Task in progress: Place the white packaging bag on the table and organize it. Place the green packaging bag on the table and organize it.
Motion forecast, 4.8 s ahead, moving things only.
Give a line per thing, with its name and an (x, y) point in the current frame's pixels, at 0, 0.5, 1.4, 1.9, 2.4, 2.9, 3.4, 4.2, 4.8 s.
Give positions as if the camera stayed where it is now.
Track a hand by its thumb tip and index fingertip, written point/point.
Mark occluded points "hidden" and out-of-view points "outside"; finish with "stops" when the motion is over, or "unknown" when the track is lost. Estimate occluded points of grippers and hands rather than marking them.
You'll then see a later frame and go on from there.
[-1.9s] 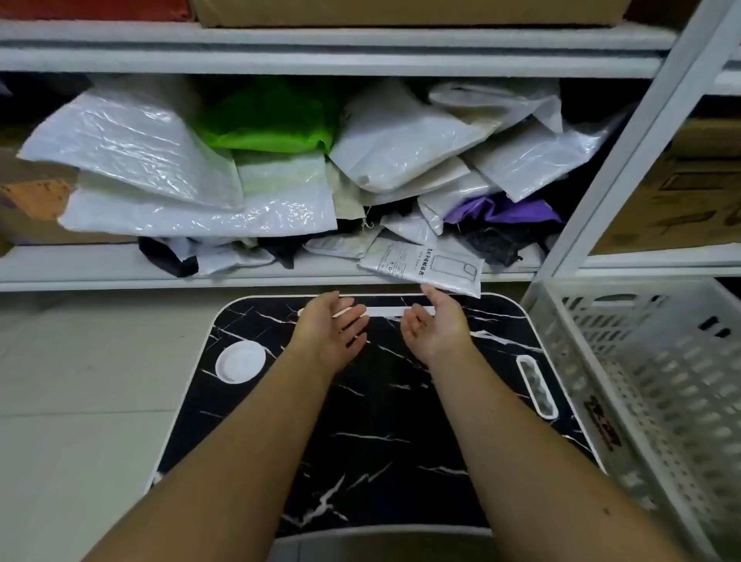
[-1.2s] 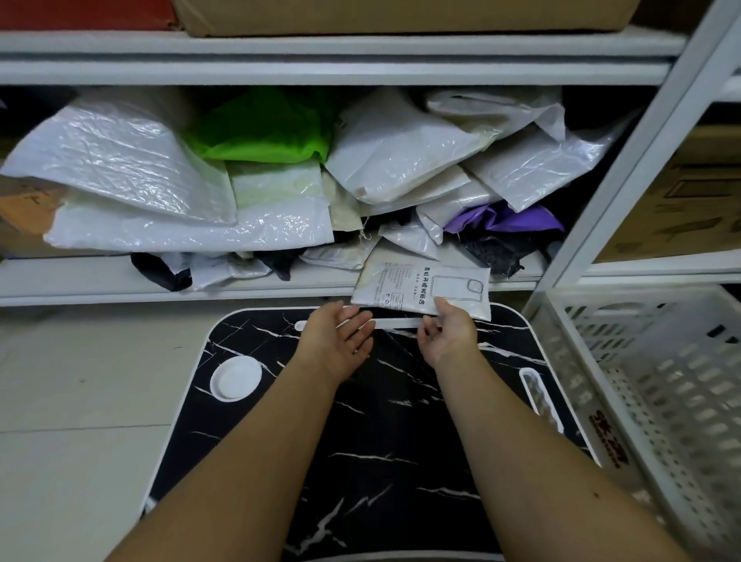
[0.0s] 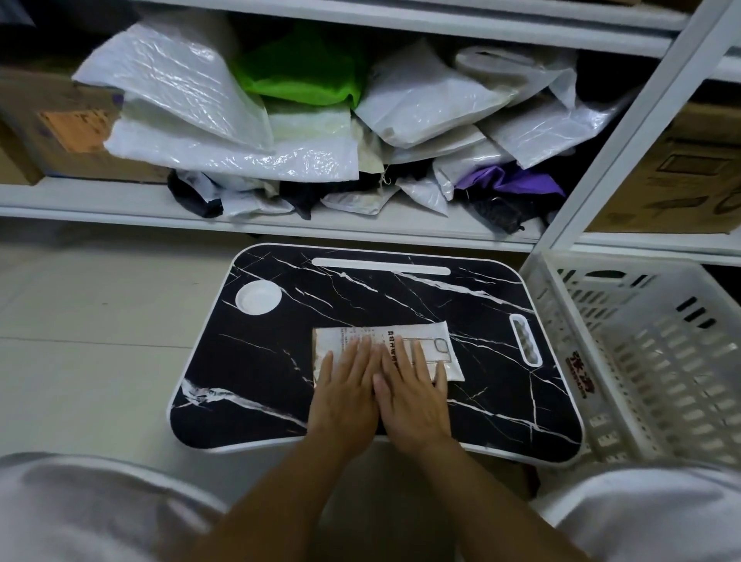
green packaging bag: (299, 70) (299, 70) (299, 70) (299, 70) (299, 70) (299, 70) (297, 69) (305, 72) (352, 206)
left hand: (381, 392)/(376, 343) (376, 375)/(377, 353) (370, 365)/(367, 319) (376, 360)/(368, 326) (348, 361)/(349, 324) (287, 247)/(291, 228) (266, 174)/(267, 137) (265, 176)/(269, 166) (297, 248)/(310, 264)
right hand: (380, 373)/(384, 338) (377, 360)/(378, 363) (386, 347)/(406, 321) (391, 339)/(416, 323) (408, 358)/(408, 320) (344, 222)/(336, 202) (312, 101)/(324, 82) (333, 109)/(341, 86) (417, 248)/(424, 257)

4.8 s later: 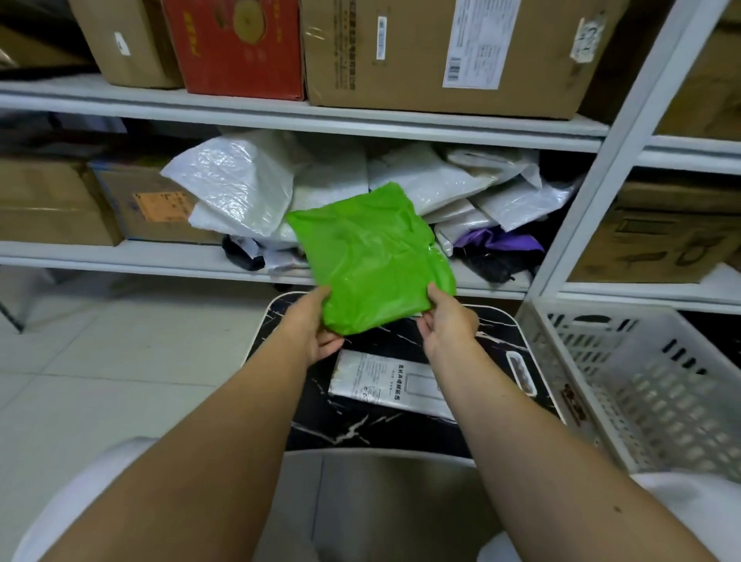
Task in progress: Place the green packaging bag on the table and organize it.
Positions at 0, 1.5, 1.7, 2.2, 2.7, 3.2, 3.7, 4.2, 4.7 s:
green packaging bag: (373, 257) (395, 358) (396, 360) (394, 360) (396, 361) (396, 362) (399, 364) (400, 359) (394, 365)
left hand: (333, 288)/(340, 300) (410, 368)/(403, 341) (411, 372)/(400, 347) (406, 348)/(405, 334) (398, 340)/(376, 329) (405, 339)/(398, 327) (374, 330)/(357, 321) (408, 376)/(392, 349) (382, 422)/(349, 361)
right hand: (422, 287)/(427, 294) (418, 372)/(424, 349) (414, 377)/(419, 367) (409, 346)/(409, 338) (415, 345)/(432, 339) (408, 337)/(412, 330) (437, 337)/(464, 334) (417, 373)/(427, 356) (426, 420)/(448, 364)

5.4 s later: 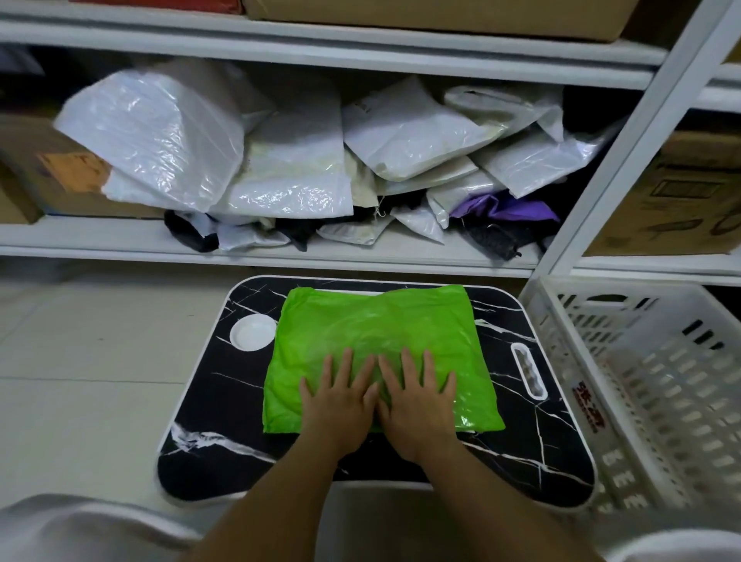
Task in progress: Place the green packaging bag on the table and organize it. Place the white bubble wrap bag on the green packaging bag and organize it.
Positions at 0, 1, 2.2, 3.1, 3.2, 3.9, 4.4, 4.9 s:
green packaging bag: (380, 357) (400, 409) stops
white bubble wrap bag: (156, 133) (156, 133) (220, 178) (363, 343) (359, 339) (379, 331) (394, 334) (381, 348)
left hand: (374, 384)/(371, 352) (218, 247)/(216, 259) (75, 211)/(137, 238) (376, 388)/(375, 390) (385, 378)/(390, 379) (284, 346)/(299, 327) (378, 316)/(352, 333) (381, 353)/(365, 319)
right hand: (374, 397)/(381, 374) (263, 239)/(271, 248) (310, 236)/(298, 224) (444, 282)/(448, 308) (432, 310)/(433, 324) (506, 305)/(501, 296) (404, 302)/(415, 288) (382, 374)/(398, 338)

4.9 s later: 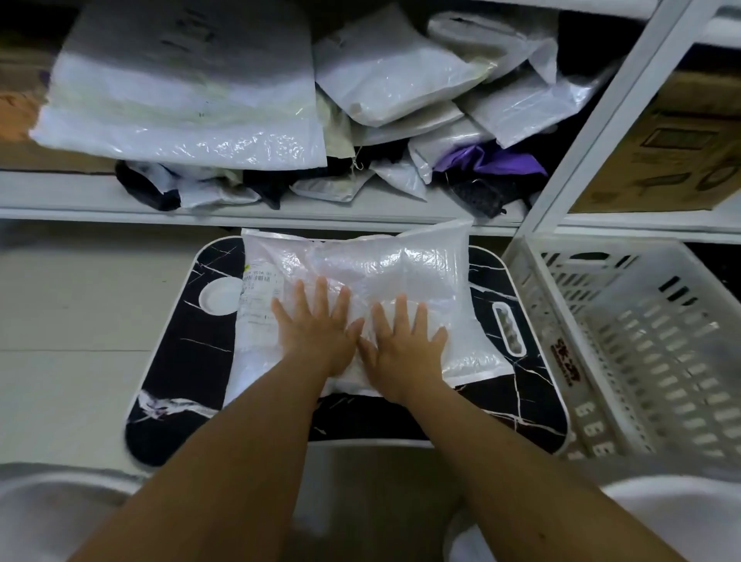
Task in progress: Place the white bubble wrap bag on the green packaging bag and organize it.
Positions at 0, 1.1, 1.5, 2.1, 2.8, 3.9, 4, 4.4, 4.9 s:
green packaging bag: (375, 371) (375, 371) (375, 371) (375, 371) hidden hidden hidden (367, 386) (387, 396)
white bubble wrap bag: (361, 311) (358, 313) (362, 315) (359, 322) (361, 323) (358, 319) (357, 323) (361, 320) (370, 332)
left hand: (359, 315)/(343, 280) (370, 298)/(362, 265) (359, 285)/(324, 256) (318, 289)/(284, 270) (355, 340)/(336, 300) (321, 299)/(290, 275) (304, 302)/(249, 287) (301, 317)/(289, 330) (307, 349)/(303, 345)
right hand: (361, 337)/(378, 299) (365, 296)/(366, 268) (368, 289)/(388, 265) (401, 285)/(430, 275) (366, 332)/(382, 300) (374, 293)/(385, 278) (391, 295)/(410, 283) (420, 304)/(451, 329) (428, 348)/(434, 349)

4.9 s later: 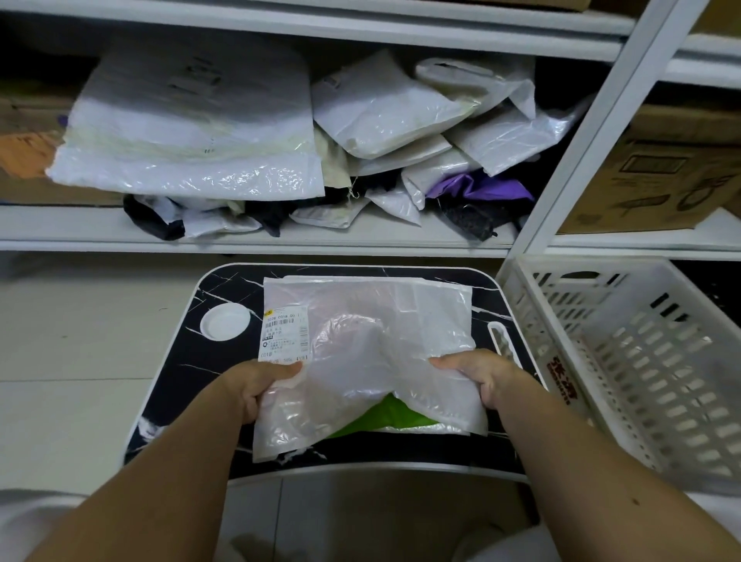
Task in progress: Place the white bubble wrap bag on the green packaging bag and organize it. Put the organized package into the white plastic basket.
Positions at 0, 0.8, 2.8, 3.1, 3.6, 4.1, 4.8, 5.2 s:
green packaging bag: (386, 416) (491, 388) hidden hidden hidden hidden hidden hidden
white bubble wrap bag: (368, 353) (474, 319) (630, 421) (625, 427) (622, 427) (633, 423) stops
left hand: (306, 372)/(302, 368) (378, 330)/(378, 322) (588, 412)/(577, 398) (589, 411)/(589, 400) (598, 407)/(598, 396) (633, 368)/(635, 357) (423, 245)/(420, 229) (362, 178)/(369, 166)
right hand: (425, 369)/(432, 369) (532, 323)/(532, 320) (630, 428)/(659, 418) (542, 463)/(556, 415) (543, 464)/(555, 415) (620, 374)/(620, 386) (503, 202)/(505, 196) (470, 118)/(466, 104)

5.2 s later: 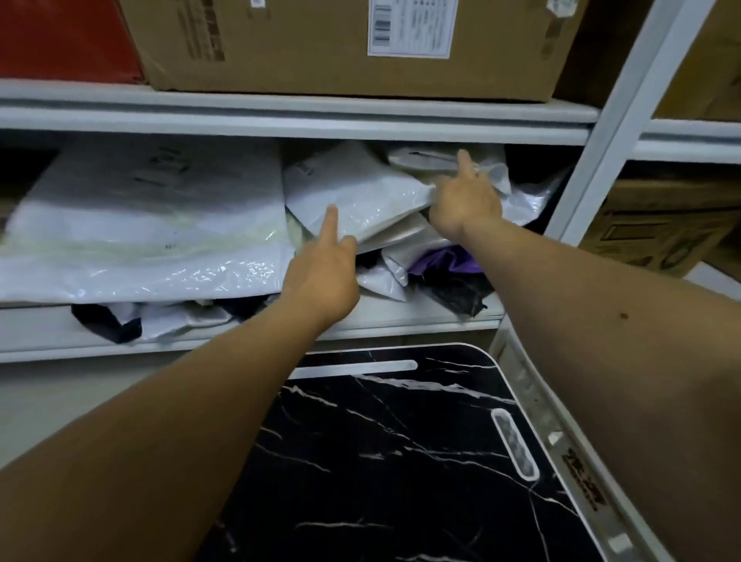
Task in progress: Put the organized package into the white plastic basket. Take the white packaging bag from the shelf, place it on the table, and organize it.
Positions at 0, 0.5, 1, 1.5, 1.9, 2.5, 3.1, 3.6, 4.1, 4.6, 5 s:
white packaging bag with shipping label: (446, 162) (441, 164) (447, 197) (430, 435) (380, 473) (396, 482) (367, 453) (353, 458) (350, 459) (353, 459) (360, 473)
left hand: (339, 272)/(346, 259) (349, 277)/(349, 254) (349, 288)/(341, 261) (334, 309)/(340, 286) (348, 429)/(338, 397) (358, 514)/(367, 455) (329, 480)/(329, 478) (347, 463)/(340, 416) (346, 450)/(331, 461) (352, 443)/(355, 411) (313, 386)/(297, 384)
right hand: (448, 203)/(442, 187) (457, 211)/(445, 191) (478, 293)/(473, 222) (387, 542)/(388, 465) outside outside/(367, 486) (347, 501)/(337, 466) (374, 482)/(401, 445) (372, 464)/(381, 431) (361, 437)/(363, 418) (403, 398)/(405, 399)

